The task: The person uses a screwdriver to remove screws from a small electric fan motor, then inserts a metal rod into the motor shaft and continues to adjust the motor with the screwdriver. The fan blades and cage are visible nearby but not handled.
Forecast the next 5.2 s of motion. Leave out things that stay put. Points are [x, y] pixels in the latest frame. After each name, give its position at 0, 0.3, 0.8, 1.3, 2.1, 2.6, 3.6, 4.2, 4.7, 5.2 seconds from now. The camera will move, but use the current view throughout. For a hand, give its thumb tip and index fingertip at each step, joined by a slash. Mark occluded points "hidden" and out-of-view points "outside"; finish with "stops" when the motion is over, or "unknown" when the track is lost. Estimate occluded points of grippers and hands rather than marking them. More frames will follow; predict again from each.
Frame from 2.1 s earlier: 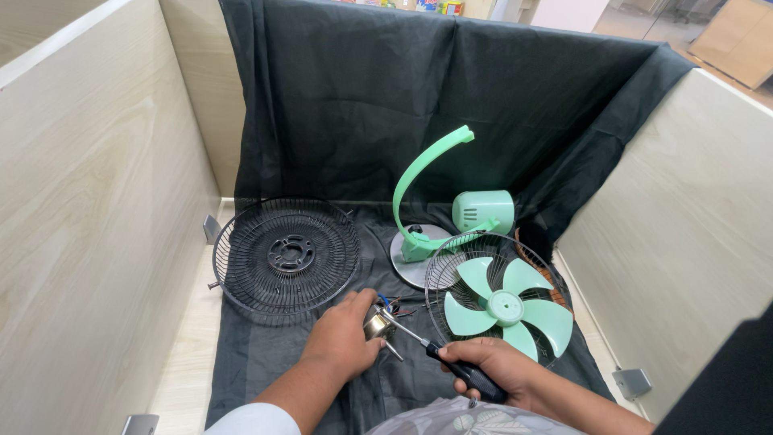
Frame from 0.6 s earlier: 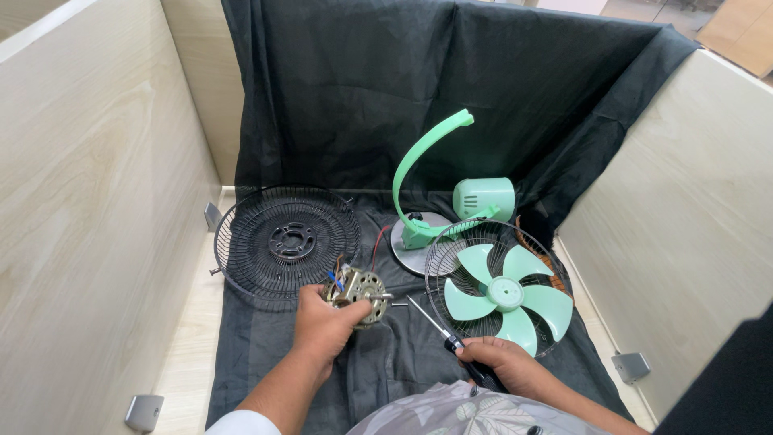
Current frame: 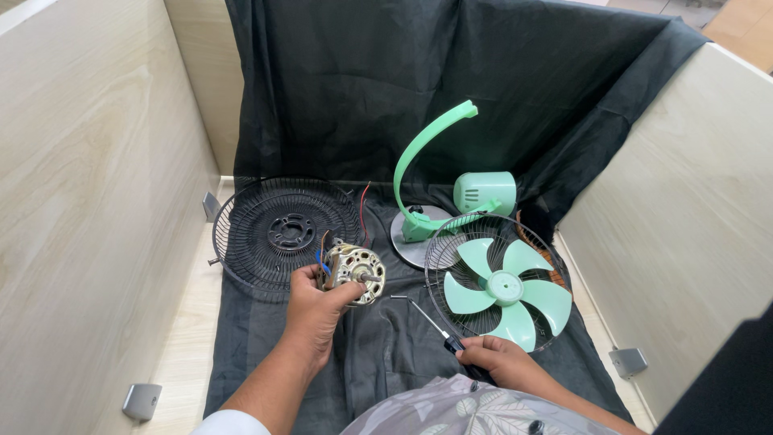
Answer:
small metal fan motor with wires: [355, 273] [345, 298] [326, 327] [329, 327] [331, 328] [313, 319] [313, 322] [318, 322] [316, 321] [307, 323]
black-handled screwdriver: [457, 348] [464, 347] [456, 351] [468, 342] [476, 347] stops
black wire cage with green fan blades: [501, 285] [501, 285] [501, 285] [501, 285] [501, 285] [501, 285] [554, 256] [526, 236] stops
left hand: [360, 285]/[327, 266] [361, 312]/[314, 286] [343, 342]/[304, 309] [346, 347]/[299, 302] [345, 355]/[306, 303] [328, 347]/[289, 298] [328, 347]/[288, 298] [329, 344]/[288, 296] [332, 344]/[288, 293] [320, 347]/[282, 294]
right hand: [463, 351]/[460, 346] [465, 358]/[467, 340] [460, 368]/[467, 356] [470, 356]/[474, 348] [416, 425]/[398, 379] [431, 409]/[421, 356] [577, 306]/[566, 313] [559, 291]/[552, 286] [579, 318]/[585, 308] [536, 344]/[576, 309]

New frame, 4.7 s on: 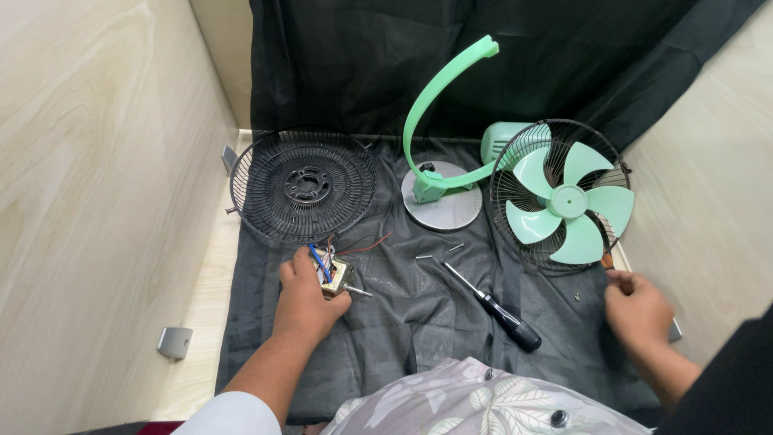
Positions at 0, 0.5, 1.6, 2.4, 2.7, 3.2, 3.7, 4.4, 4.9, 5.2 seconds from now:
small metal fan motor with wires: [330, 274] [321, 276] [372, 277] [377, 279] [378, 280] [378, 278] [378, 278] [376, 279] [381, 281] [375, 278]
long thin metal screw: [455, 247] [455, 247] [455, 247] [455, 247] [455, 247] [455, 247] [455, 247] [453, 258] [461, 267] [457, 260]
small metal nut: hidden hidden [531, 260] [533, 256] [534, 259] [530, 264] [509, 271] hidden hidden hidden
left hand: [345, 298]/[302, 246] [333, 299]/[296, 246] [383, 296]/[353, 248] [386, 306]/[357, 251] [386, 306]/[356, 251] [386, 307]/[355, 251] [386, 307]/[355, 249] [386, 308]/[375, 254] [395, 265]/[369, 250] [380, 248]/[369, 249]
right hand: [608, 287]/[616, 277] [558, 311]/[605, 277] [543, 284]/[550, 273] [536, 262]/[539, 257] [534, 262]/[535, 256] [536, 268]/[544, 262] [523, 253]/[518, 251] [464, 264]/[464, 259] [468, 276]/[475, 270] [465, 269]/[471, 263]

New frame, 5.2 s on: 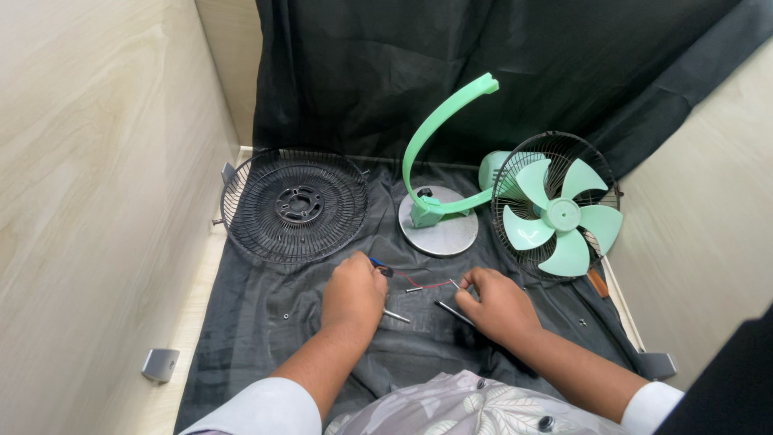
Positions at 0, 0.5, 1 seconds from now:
long thin metal screw: [454, 284] [433, 277] [422, 289]
left hand: [379, 268]/[368, 268] [362, 275]/[364, 263] [381, 293]/[341, 280]
right hand: [462, 293]/[467, 287] [439, 285]/[438, 292] [430, 293]/[425, 302]

